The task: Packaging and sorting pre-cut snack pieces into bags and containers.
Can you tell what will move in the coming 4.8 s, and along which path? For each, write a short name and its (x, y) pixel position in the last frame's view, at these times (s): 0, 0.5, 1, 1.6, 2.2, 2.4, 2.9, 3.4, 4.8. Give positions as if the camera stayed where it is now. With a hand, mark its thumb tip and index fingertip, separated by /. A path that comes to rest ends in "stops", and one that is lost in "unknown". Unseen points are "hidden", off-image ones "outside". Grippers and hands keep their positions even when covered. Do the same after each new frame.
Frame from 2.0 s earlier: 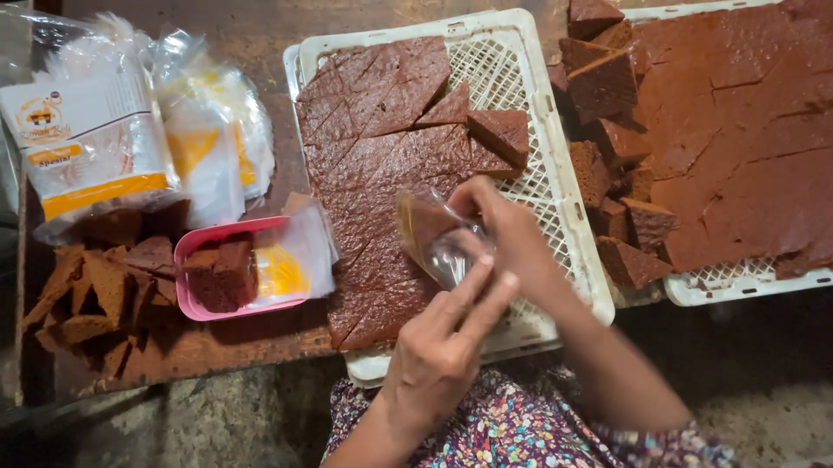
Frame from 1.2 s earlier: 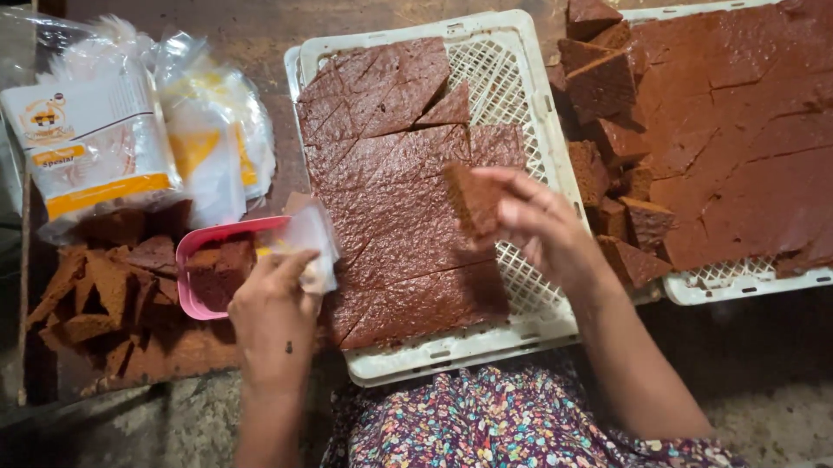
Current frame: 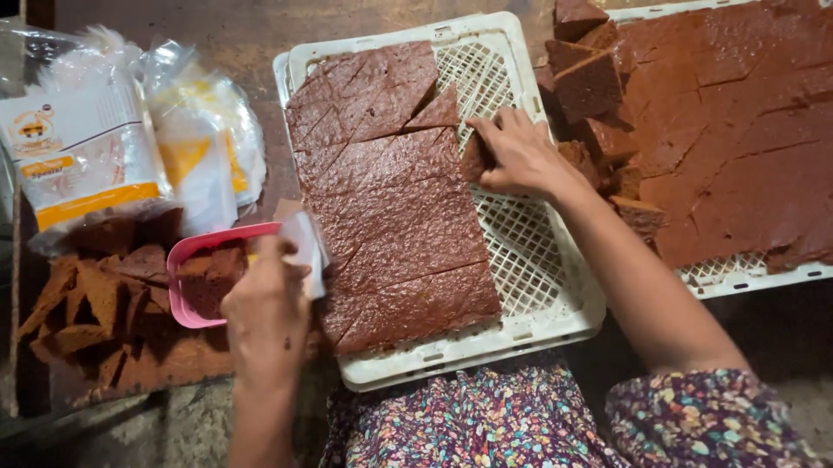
brown cake wedge: (476, 159) (502, 178) (479, 241) (436, 251) (419, 289) (494, 268) hidden hidden hidden
brown cake wedge: (509, 154) (523, 164) (496, 198) (496, 198) (496, 198) (496, 198) (503, 221) (524, 222) hidden
small clear plastic bag: (299, 250) (295, 254) (315, 241) (387, 239) (420, 285) (497, 268) hidden hidden hidden
small clear plastic bag: hidden hidden hidden hidden (284, 266) (284, 266) (290, 241) (298, 248) hidden
left hand: (295, 267)/(286, 250) (295, 283)/(289, 270) (353, 291)/(363, 238) (421, 288)/(412, 227) (103, 116)/(73, 78) (302, 228)/(260, 206) (290, 271)/(282, 219) (296, 256)/(287, 244) (296, 282)/(280, 219)
right hand: (486, 181)/(476, 130) (519, 189)/(527, 152) (492, 259)/(474, 219) (427, 266)/(434, 252) (456, 295)/(441, 295) (522, 204)/(511, 226) (502, 231)/(496, 208) (505, 239)/(528, 212) (426, 93)/(448, 77)

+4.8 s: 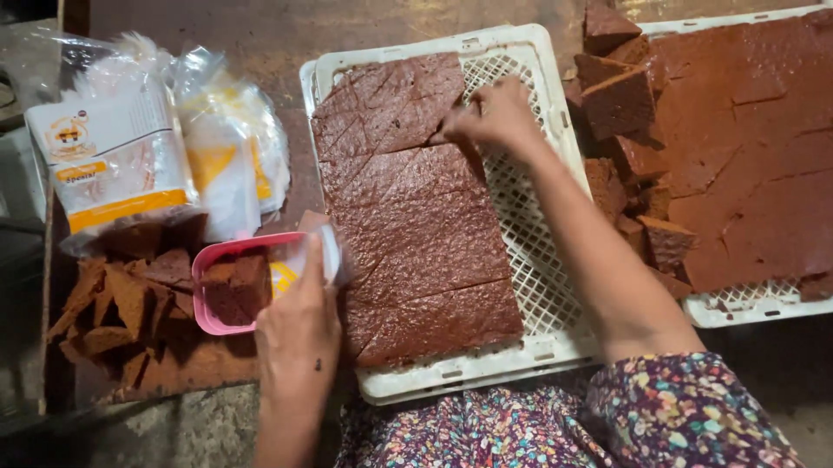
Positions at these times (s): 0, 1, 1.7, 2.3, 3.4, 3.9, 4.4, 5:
brown cake wedge: (456, 127) (445, 269) (449, 262) (444, 282) hidden hidden hidden hidden
brown cake wedge: hidden (453, 180) (453, 180) (453, 180) (445, 153) (464, 247) (504, 153) hidden
brown cake wedge: hidden (466, 171) (466, 171) (466, 171) (466, 171) (466, 171) (466, 171) (466, 202)
small clear plastic bag: hidden hidden hidden hidden (321, 259) (327, 248) (496, 166) hidden
small clear plastic bag: hidden hidden hidden hidden hidden hidden (305, 278) (314, 263)
left hand: (322, 298)/(308, 236) (315, 288)/(304, 288) (330, 278)/(317, 254) (339, 294)/(349, 275) (329, 278)/(310, 277) (369, 283)/(368, 226) (417, 292)/(443, 253) (318, 286)/(321, 275)
right hand: (456, 110)/(477, 93) (462, 293)/(447, 251) (462, 284)/(459, 249) (464, 303)/(453, 259) (460, 156)/(452, 135) (484, 264)/(457, 230) (497, 146)/(501, 123) (487, 208)/(477, 181)

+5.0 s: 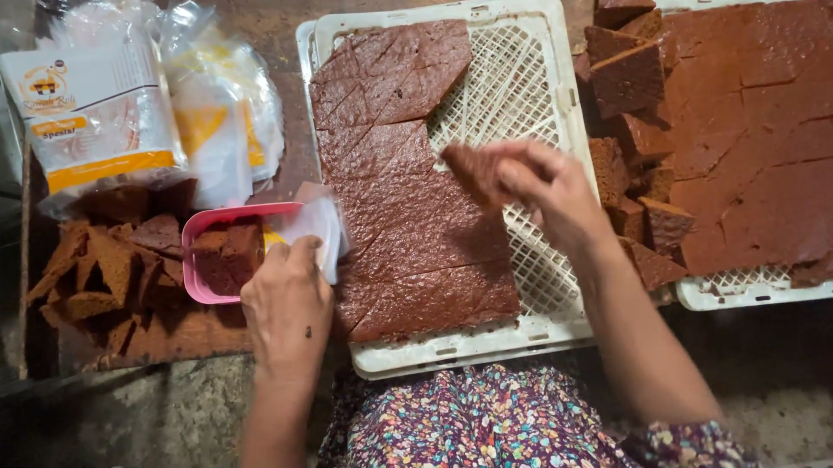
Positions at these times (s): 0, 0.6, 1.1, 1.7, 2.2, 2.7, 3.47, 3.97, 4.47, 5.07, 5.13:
brown cake wedge: (475, 173) (471, 240) (469, 226) (472, 202) (468, 235) hidden hidden hidden hidden hidden hidden
brown cake wedge: hidden (484, 184) (484, 184) (484, 184) (484, 184) (499, 194) (524, 211) (487, 255) hidden hidden hidden
brown cake wedge: hidden (457, 190) (457, 190) (457, 190) (457, 190) (454, 186) (458, 208) (402, 196) (402, 196) (591, 109) (661, 41)
small clear plastic bag: (310, 234) (319, 232) (318, 232) (471, 199) (465, 232) hidden hidden hidden hidden hidden hidden
small clear plastic bag: hidden hidden hidden hidden (302, 252) (312, 228) (313, 239) (409, 230) hidden hidden hidden
small clear plastic bag: hidden hidden hidden hidden hidden hidden hidden (299, 257) (315, 241) stops
left hand: (313, 259)/(316, 248) (316, 259)/(325, 244) (319, 263)/(337, 243) (480, 266)/(509, 224) (446, 275)/(463, 224) (310, 252)/(297, 246) (306, 267)/(310, 235) (443, 269)/(454, 204) (316, 243)/(292, 191) (292, 277)/(302, 227) (290, 277)/(302, 229)
right hand: (493, 183)/(483, 155) (473, 266)/(471, 219) (482, 248)/(481, 208) (480, 224)/(496, 214) (508, 239)/(468, 245) (461, 215)/(461, 172) (512, 194)/(527, 176) (460, 263)/(476, 228) (478, 136)/(516, 43) (594, 109)/(604, 94) (681, 54)/(704, 35)

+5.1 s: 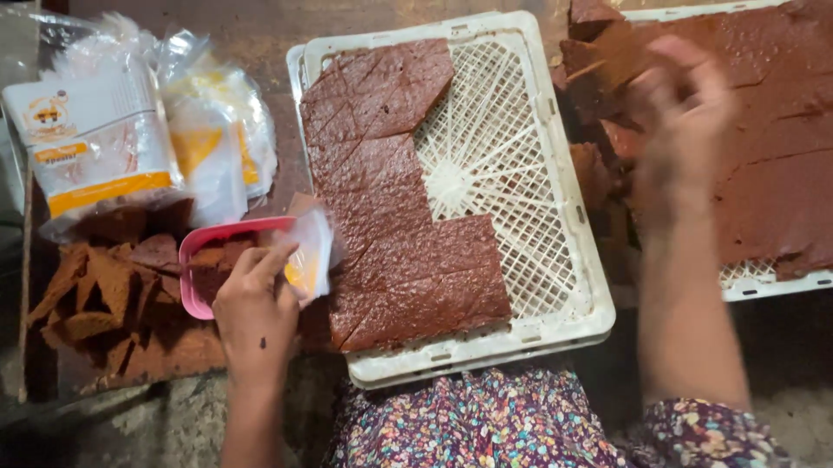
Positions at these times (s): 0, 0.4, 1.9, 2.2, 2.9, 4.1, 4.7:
brown cake wedge: (621, 55) (598, 20) hidden hidden hidden hidden hidden
brown cake wedge: (475, 235) (475, 235) (500, 214) (605, 192) stops
brown cake wedge: (450, 252) (450, 252) (450, 252) (450, 252) (474, 247) hidden hidden
brown cake wedge: hidden (459, 294) (459, 294) (459, 294) (459, 294) (459, 294) (471, 243)
small clear plastic bag: (305, 256) (306, 247) (349, 205) (322, 211) (358, 210) hidden hidden
small clear plastic bag: hidden hidden hidden hidden (288, 256) (302, 242) (299, 256)
left hand: (283, 290)/(294, 243) (300, 260)/(303, 243) (377, 256)/(379, 198) (358, 260)/(358, 210) (397, 264)/(404, 201) (313, 278)/(301, 223) (284, 279)/(287, 250)
right hand: (640, 66)/(659, 48) (608, 38)/(626, 6) (509, 226)/(517, 184) (608, 193)/(616, 174) (482, 279)/(481, 227) (505, 225)/(497, 173) (489, 254)/(494, 192)

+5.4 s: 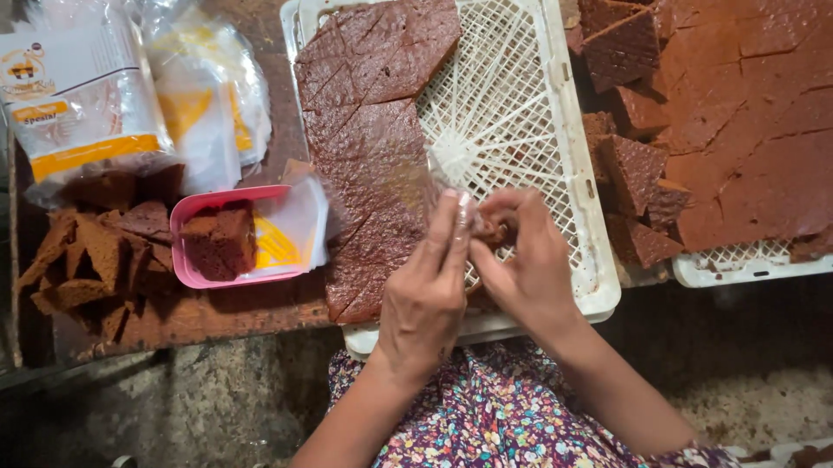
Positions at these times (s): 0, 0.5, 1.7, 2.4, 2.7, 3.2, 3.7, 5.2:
brown cake wedge: (496, 290) (496, 290) (585, 36) hidden hidden hidden hidden hidden
brown cake wedge: (433, 295) (433, 295) (433, 295) (469, 262) (455, 292) (459, 261) (587, 55) hidden
brown cake wedge: hidden hidden hidden (402, 275) (402, 275) (402, 275) (402, 275) (480, 224)
small clear plastic bag: (289, 234) (307, 211) (574, 33) hidden hidden hidden hidden hidden
small clear plastic bag: hidden hidden hidden (298, 220) (301, 210) (363, 213) (574, 53) hidden
small clear plastic bag: hidden hidden hidden hidden hidden (286, 232) (305, 204) (295, 217)
left hand: (462, 251)/(476, 214) (312, 234)/(286, 181) (373, 232)/(300, 236) (289, 258)/(294, 224) (323, 244)/(334, 217) (419, 255)/(423, 197) (307, 226)/(294, 168) (288, 237)/(263, 206)
right hand: (467, 237)/(482, 204) (557, 230)/(517, 172) (512, 86)/(539, 35) (484, 265)/(482, 251) (455, 309)/(447, 273) (462, 287)/(453, 247) (505, 88)/(569, 29) (487, 250)/(497, 225)

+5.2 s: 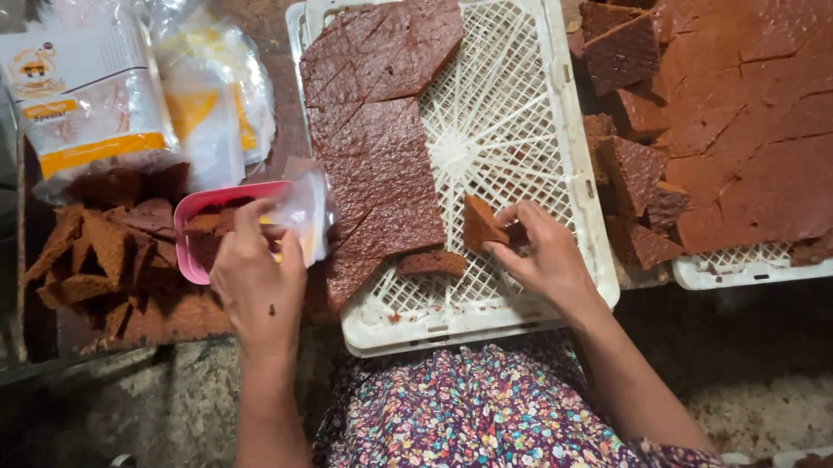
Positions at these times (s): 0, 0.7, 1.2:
brown cake wedge: (483, 226) (441, 243) (462, 244)
small clear plastic bag: (299, 216) (361, 187) (363, 189)
left hand: (292, 236)/(268, 205) (392, 258)/(402, 198) (393, 250)/(395, 193)
right hand: (490, 252)/(499, 227) (467, 251)/(469, 237) (482, 255)/(482, 228)

